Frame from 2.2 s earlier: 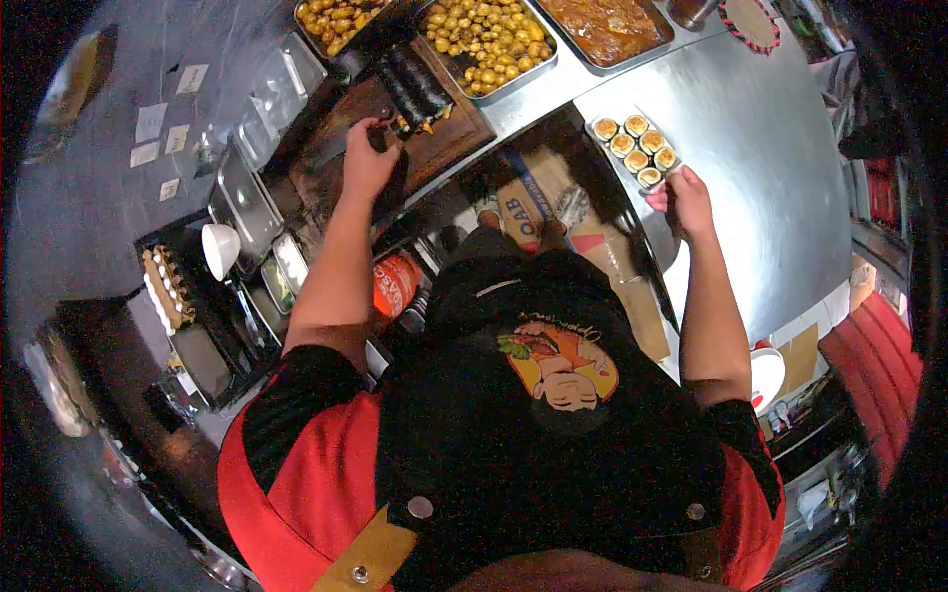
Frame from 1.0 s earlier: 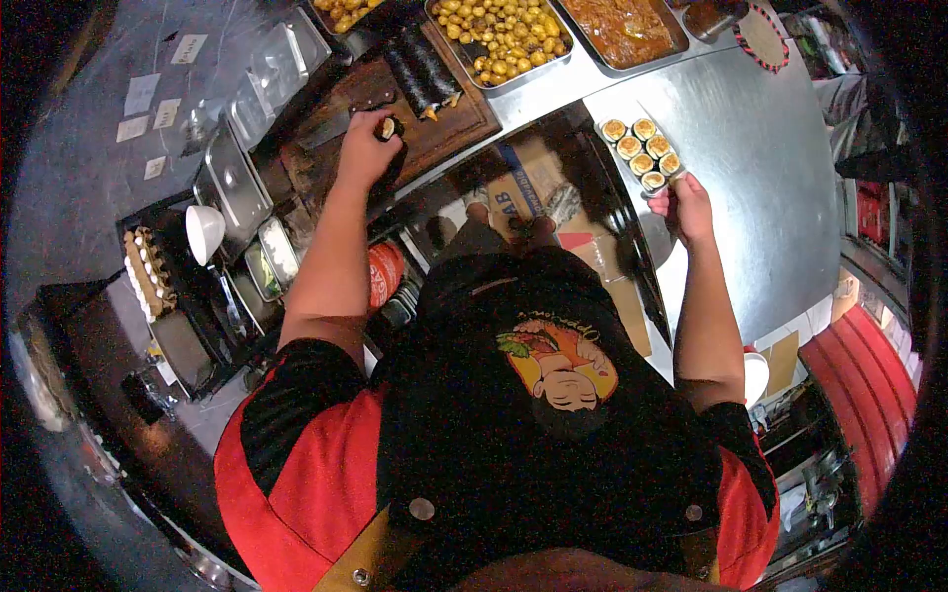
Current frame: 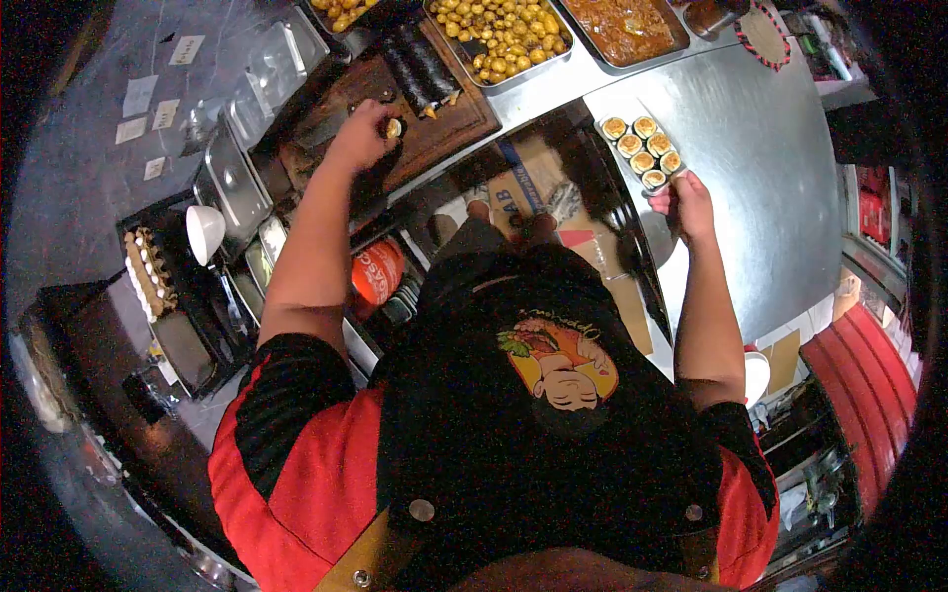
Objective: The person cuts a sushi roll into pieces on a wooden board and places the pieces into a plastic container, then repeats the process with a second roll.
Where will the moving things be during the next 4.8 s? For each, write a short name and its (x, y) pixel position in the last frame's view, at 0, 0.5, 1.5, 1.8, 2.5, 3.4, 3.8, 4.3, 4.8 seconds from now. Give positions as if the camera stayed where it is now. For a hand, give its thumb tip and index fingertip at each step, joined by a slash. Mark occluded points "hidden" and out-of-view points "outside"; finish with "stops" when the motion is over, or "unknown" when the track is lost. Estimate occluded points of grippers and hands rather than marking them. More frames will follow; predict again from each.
clear plastic container of sushi: (641, 151) (641, 151) (662, 155) (666, 157) (667, 157) (724, 176) (792, 169) (785, 156) (785, 156)
cut sushi piece: (391, 129) (388, 128) (633, 105) (645, 110) (640, 114) (702, 133) (790, 138) hidden hidden
kitchen knife: (329, 127) (329, 127) (329, 127) (329, 127) (329, 127) (329, 127) (329, 127) (346, 115) (329, 127)
left hand: (394, 133)/(395, 105) (390, 131)/(392, 104) (635, 115)/(630, 93) (648, 118)/(646, 93) (642, 120)/(637, 101) (549, 167)/(552, 146) (456, 186)/(455, 169) (356, 114)/(350, 106) (294, 189)/(301, 180)
right hand: (675, 169)/(663, 168) (673, 171)/(663, 168) (675, 175)/(667, 181) (677, 175)/(668, 182) (677, 174)/(668, 183) (731, 201)/(724, 205) (775, 211)/(769, 210) (630, 213)/(631, 214) (346, 117)/(341, 103)

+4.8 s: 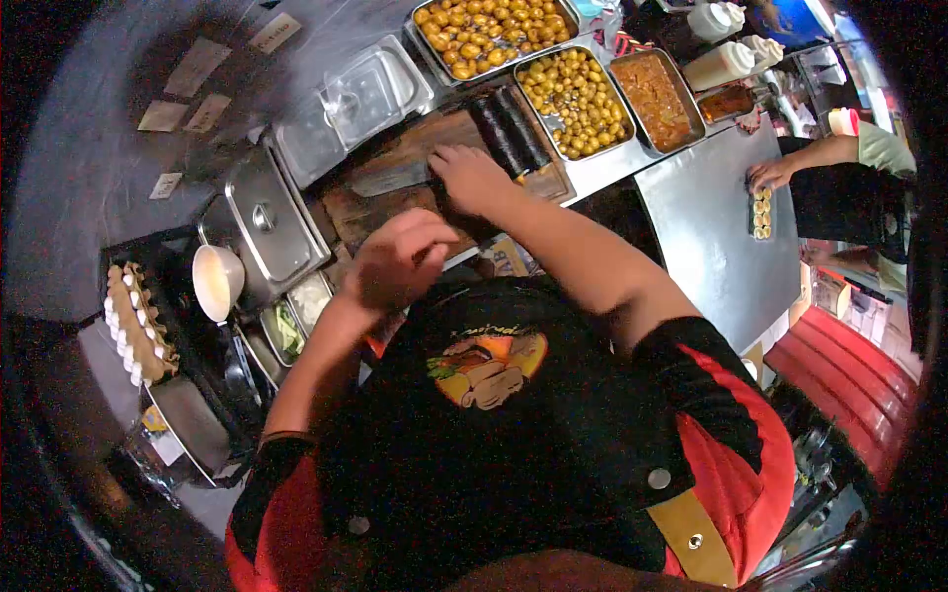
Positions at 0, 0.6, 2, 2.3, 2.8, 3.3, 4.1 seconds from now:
kitchen knife: (406, 176) (426, 204) (613, 270) (577, 231) (491, 186) (485, 184) (473, 164)
seaweed-wrapped sushi roll: (498, 139) (498, 139) (444, 182) (442, 190) (451, 197) (462, 196) (465, 196)
left hand: (440, 238)/(448, 230) (429, 461)/(431, 420) (437, 191)/(449, 162) (451, 199)/(441, 171) (465, 202)/(454, 177) (478, 194)/(471, 174) (482, 194)/(476, 175)
right hand: (442, 169)/(434, 154) (475, 209)/(471, 193) (628, 324)/(634, 313) (591, 282)/(599, 263) (507, 226)/(517, 223) (506, 233)/(515, 226) (490, 202)/(501, 198)

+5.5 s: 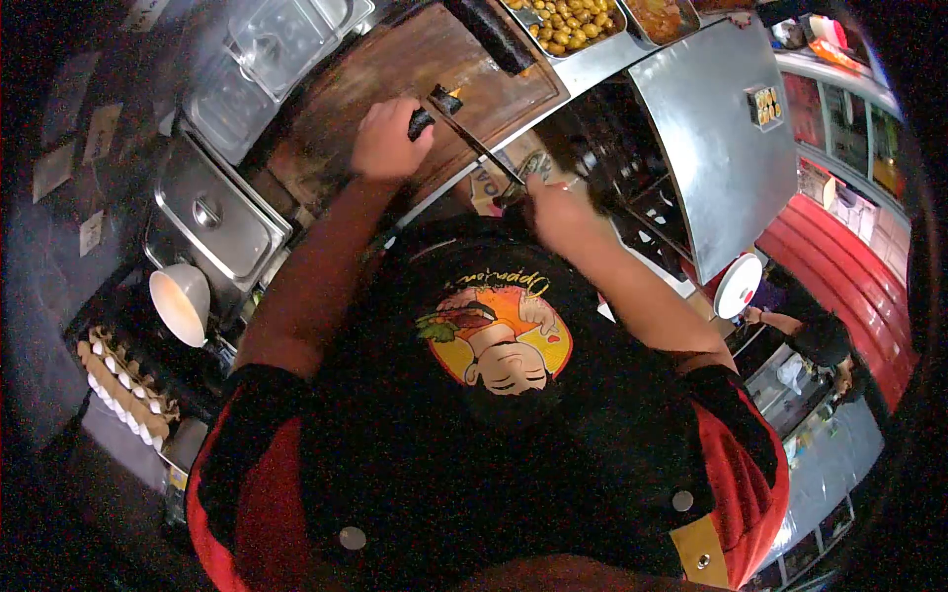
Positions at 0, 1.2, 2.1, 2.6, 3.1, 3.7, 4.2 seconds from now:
kitchen knife: (481, 148) (453, 116) (445, 120) (464, 143) (500, 143) (442, 117) (418, 91)
seaweed-wrapped sushi roll: (418, 123) (427, 122) (432, 122) stops
right hand: (540, 197)/(535, 189) (483, 169)/(497, 159) (483, 160)/(488, 155) (506, 180)/(508, 175) (531, 196)/(540, 186) (489, 169)/(490, 161) (457, 137)/(460, 132)

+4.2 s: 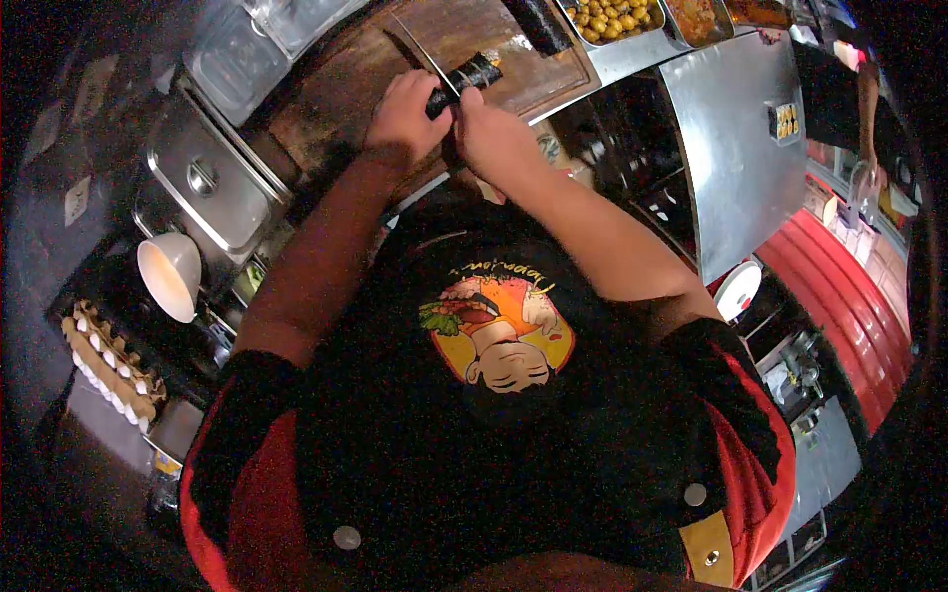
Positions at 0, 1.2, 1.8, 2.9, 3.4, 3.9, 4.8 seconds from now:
kitchen knife: (434, 65) (483, 131) (478, 97) (441, 60) (442, 69) (510, 145) (461, 97)
seaweed-wrapped sushi roll: (447, 93) (451, 91) (456, 86) (461, 87) (463, 84) (462, 85) (470, 86)
right hand: (472, 116)/(475, 111) (526, 179)/(528, 173) (507, 156)/(524, 150) (474, 110)/(484, 105) (479, 118)/(483, 117) (544, 201)/(553, 184) (489, 149)/(503, 142)

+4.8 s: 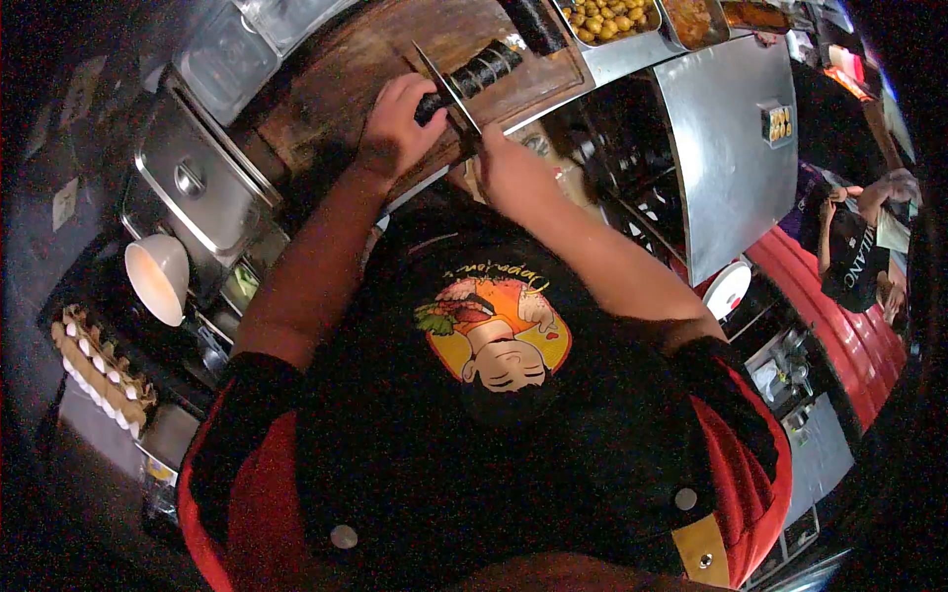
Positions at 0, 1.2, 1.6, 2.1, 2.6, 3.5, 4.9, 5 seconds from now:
kitchen knife: (452, 96) (431, 85) (509, 162) (435, 94) (439, 58) (448, 94) (442, 80) (462, 109)
seaweed-wrapped sushi roll: (461, 86) (456, 85) (454, 85) (399, 74) (379, 57) (454, 73) (479, 79) (481, 80)
left hand: (440, 105)/(434, 81) (436, 108)/(432, 87) (426, 109)/(418, 90) (380, 103)/(362, 73) (359, 86)/(340, 56) (428, 102)/(418, 78) (449, 110)/(442, 92) (451, 111)/(445, 93)
right hand: (480, 150)/(494, 142) (472, 130)/(472, 127) (544, 209)/(551, 194) (474, 140)/(481, 129) (467, 103)/(478, 97) (477, 147)/(490, 137) (476, 128)/(483, 116) (496, 161)/(504, 150)

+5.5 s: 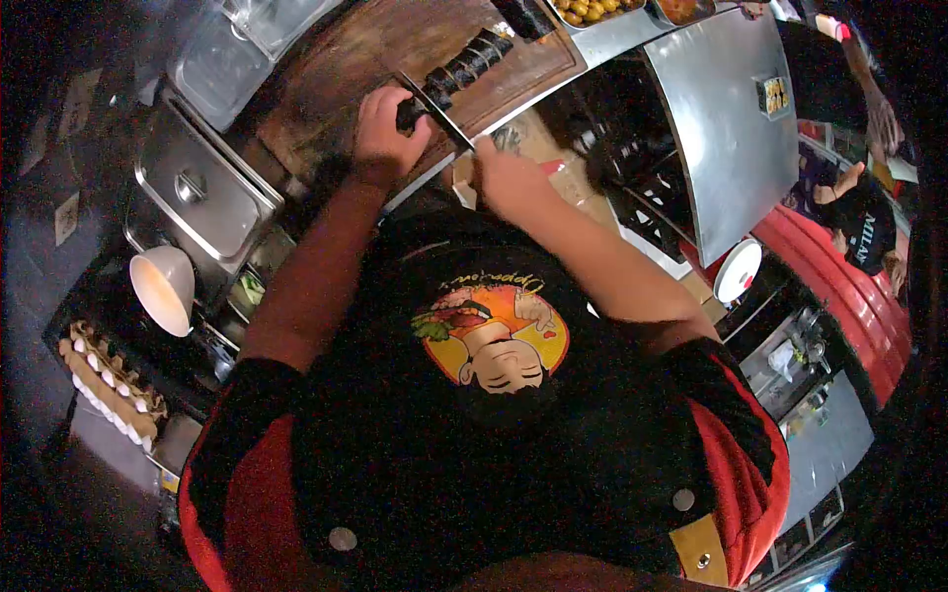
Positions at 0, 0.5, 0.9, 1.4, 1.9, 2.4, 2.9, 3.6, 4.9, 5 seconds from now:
kitchen knife: (441, 118) (521, 163) (493, 139) (466, 115) (491, 97) (515, 80) (424, 113) (414, 94) (433, 115) (457, 139)
left hand: (422, 114)/(408, 87) (435, 106)/(414, 70) (432, 100)/(412, 66) (427, 107)/(404, 69) (417, 113)/(397, 76) (416, 114)/(399, 77) (412, 119)/(396, 97) (416, 118)/(402, 96) (423, 118)/(410, 102) (424, 119)/(410, 103)
right hand: (485, 158)/(488, 153) (544, 212)/(554, 208) (519, 185)/(529, 176) (501, 164)/(513, 155) (517, 145)/(530, 137) (534, 125)/(545, 112) (460, 165)/(473, 154) (446, 141)/(461, 134) (469, 159)/(477, 147) (503, 189)/(510, 176)

